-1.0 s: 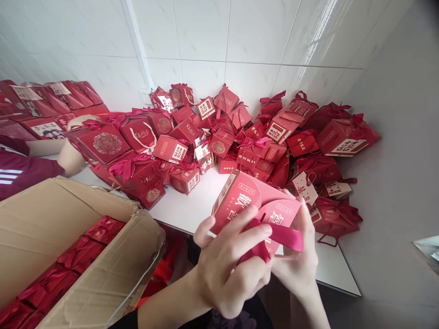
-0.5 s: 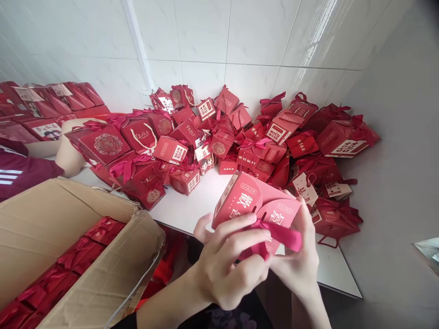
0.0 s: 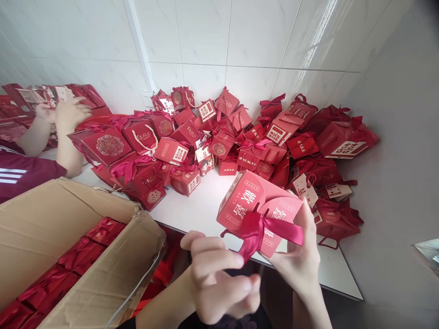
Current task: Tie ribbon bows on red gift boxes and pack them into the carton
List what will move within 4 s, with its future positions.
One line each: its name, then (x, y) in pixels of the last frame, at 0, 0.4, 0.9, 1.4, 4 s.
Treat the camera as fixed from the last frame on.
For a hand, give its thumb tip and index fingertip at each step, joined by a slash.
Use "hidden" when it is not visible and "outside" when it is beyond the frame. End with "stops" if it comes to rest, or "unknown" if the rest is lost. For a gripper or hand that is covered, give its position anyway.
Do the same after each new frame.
red gift box with satin bow and white characters: (259, 214) (264, 215) (263, 220) (263, 225) (261, 202)
left hand: (246, 263)/(241, 279) (230, 265)/(228, 244) unknown

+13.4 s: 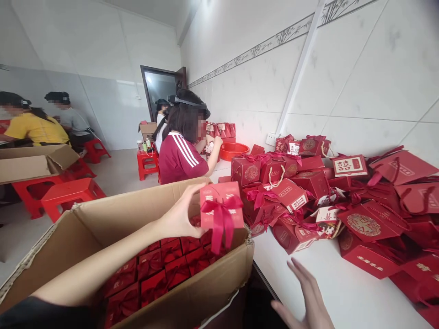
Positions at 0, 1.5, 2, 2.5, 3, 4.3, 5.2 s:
red gift box with satin bow and white characters: (221, 207) (262, 240) (271, 246) (273, 247) (271, 244) (280, 265) (279, 264)
left hand: (203, 227)/(207, 185) (260, 305)/(264, 306) (275, 306)/(283, 328) (281, 321)/outside outside/(267, 318) outside outside
right hand: (276, 286)/(290, 253) (245, 282)/(318, 234) (257, 288)/(342, 243) (264, 287)/(339, 242) (271, 291)/(329, 254) (271, 322)/(368, 262) (270, 316)/(363, 260)

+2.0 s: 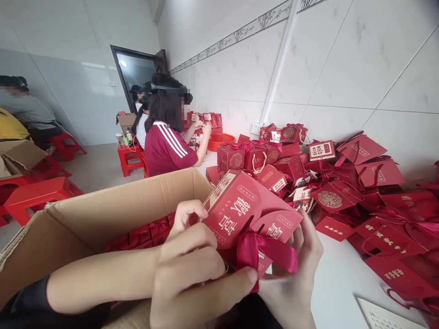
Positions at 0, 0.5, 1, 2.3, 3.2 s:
red gift box with satin bow and white characters: (250, 222) (252, 223) (251, 220) (257, 236) (257, 236)
left hand: (246, 262)/(252, 278) (250, 271)/(261, 289) (255, 294)/(239, 272) (261, 283)/(273, 301) (253, 280)/(271, 304)
right hand: (236, 256)/(301, 209) (242, 254)/(301, 210) (248, 256)/(293, 221) (247, 279)/(319, 221) (246, 275)/(316, 220)

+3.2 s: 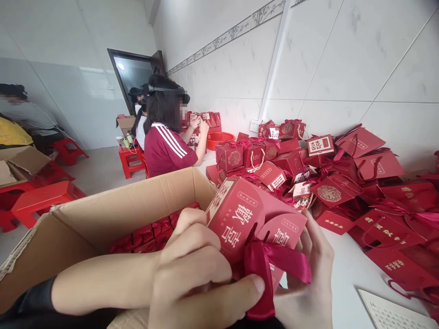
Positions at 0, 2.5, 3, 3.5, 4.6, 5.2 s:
red gift box with satin bow and white characters: (254, 230) (185, 204) (192, 203) (199, 203) stops
left hand: (245, 268)/(262, 289) (188, 215)/(176, 196) unknown
right hand: (243, 266)/(308, 212) (269, 270)/(270, 262) (272, 267)/(267, 263) (272, 265)/(265, 263) outside outside

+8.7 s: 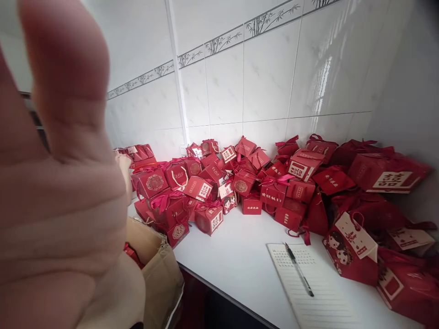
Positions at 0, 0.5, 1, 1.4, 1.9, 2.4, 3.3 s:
red gift box with ribbon and cord handle: (165, 207) (165, 207) (191, 204) (270, 223) (269, 230) (269, 228) (265, 229)

